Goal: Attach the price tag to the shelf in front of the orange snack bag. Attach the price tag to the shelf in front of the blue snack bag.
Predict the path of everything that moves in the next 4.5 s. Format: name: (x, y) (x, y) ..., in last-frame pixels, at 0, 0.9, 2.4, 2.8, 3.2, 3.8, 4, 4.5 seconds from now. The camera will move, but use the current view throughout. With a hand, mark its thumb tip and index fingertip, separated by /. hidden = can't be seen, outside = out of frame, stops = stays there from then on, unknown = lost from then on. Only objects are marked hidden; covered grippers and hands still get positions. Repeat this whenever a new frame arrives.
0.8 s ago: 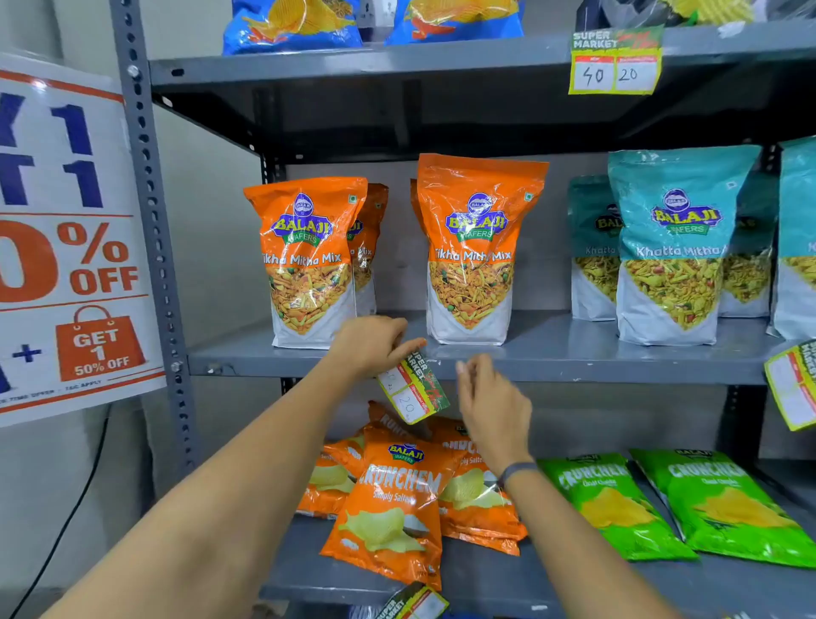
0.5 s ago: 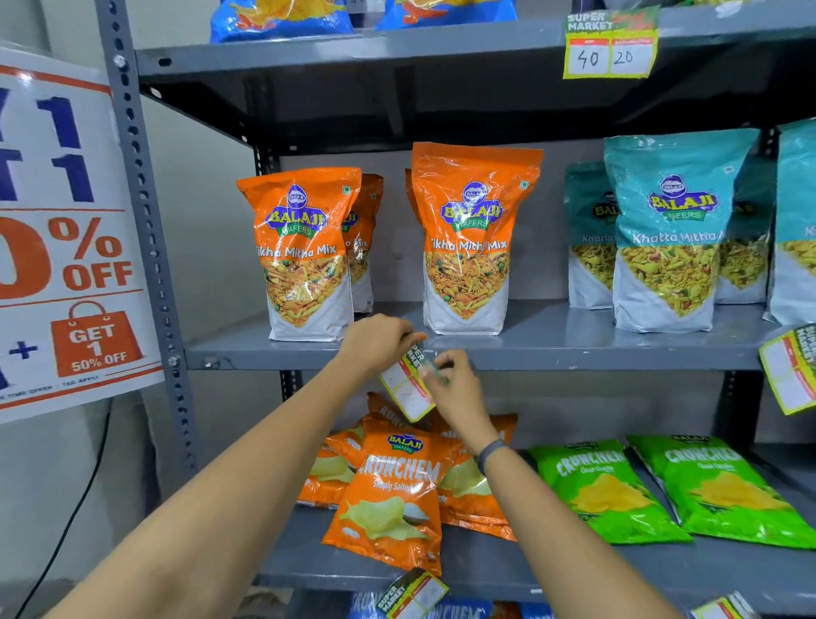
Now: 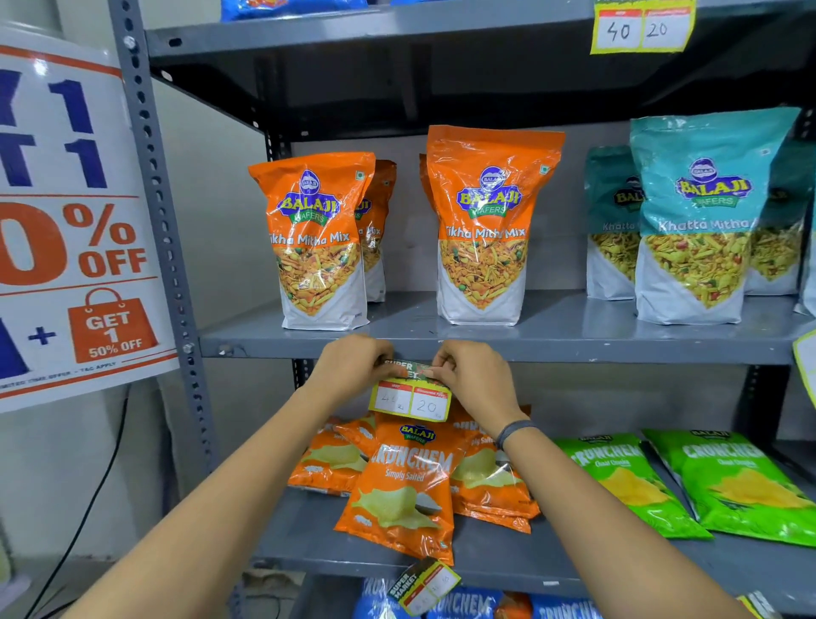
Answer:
yellow-bordered price tag: (412, 392) (418, 367) stops
yellow-bordered price tag: (807, 364) hidden outside outside outside (808, 367) (798, 369) (798, 369)
left hand: (405, 363)/(384, 360) (424, 339)/(386, 350) outside outside outside outside/(805, 349) outside/(780, 388) (757, 596)/(734, 590)
right hand: (425, 365)/(438, 366) (432, 334)/(444, 342) outside outside outside outside outside outside

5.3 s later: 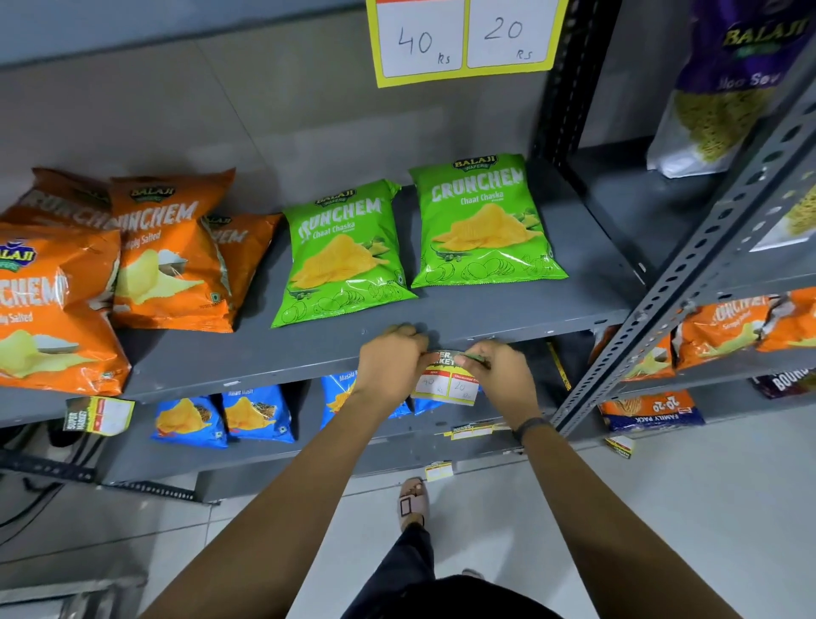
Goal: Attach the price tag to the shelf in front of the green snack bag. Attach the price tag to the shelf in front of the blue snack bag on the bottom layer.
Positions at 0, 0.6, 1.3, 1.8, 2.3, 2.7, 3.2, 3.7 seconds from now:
yellow-bordered price tag: (449, 378) (439, 361) stops
yellow-bordered price tag: (99, 415) (99, 415) (99, 415) (99, 415) (86, 427) (73, 434) (82, 432) (81, 421)
left hand: (434, 346)/(420, 346) (420, 352)/(414, 352) (429, 348)/(401, 354) (119, 413)/(122, 432) (76, 440)/(91, 440) (57, 421)/(48, 444) (69, 422)/(58, 433) (64, 414)/(52, 423)
right hand: (457, 356)/(463, 365) (450, 361)/(469, 359) (454, 358)/(460, 341) (233, 391)/(239, 391) (70, 409)/(74, 396) (69, 394)/(80, 390) (124, 449)/(96, 442) (113, 434)/(106, 430)

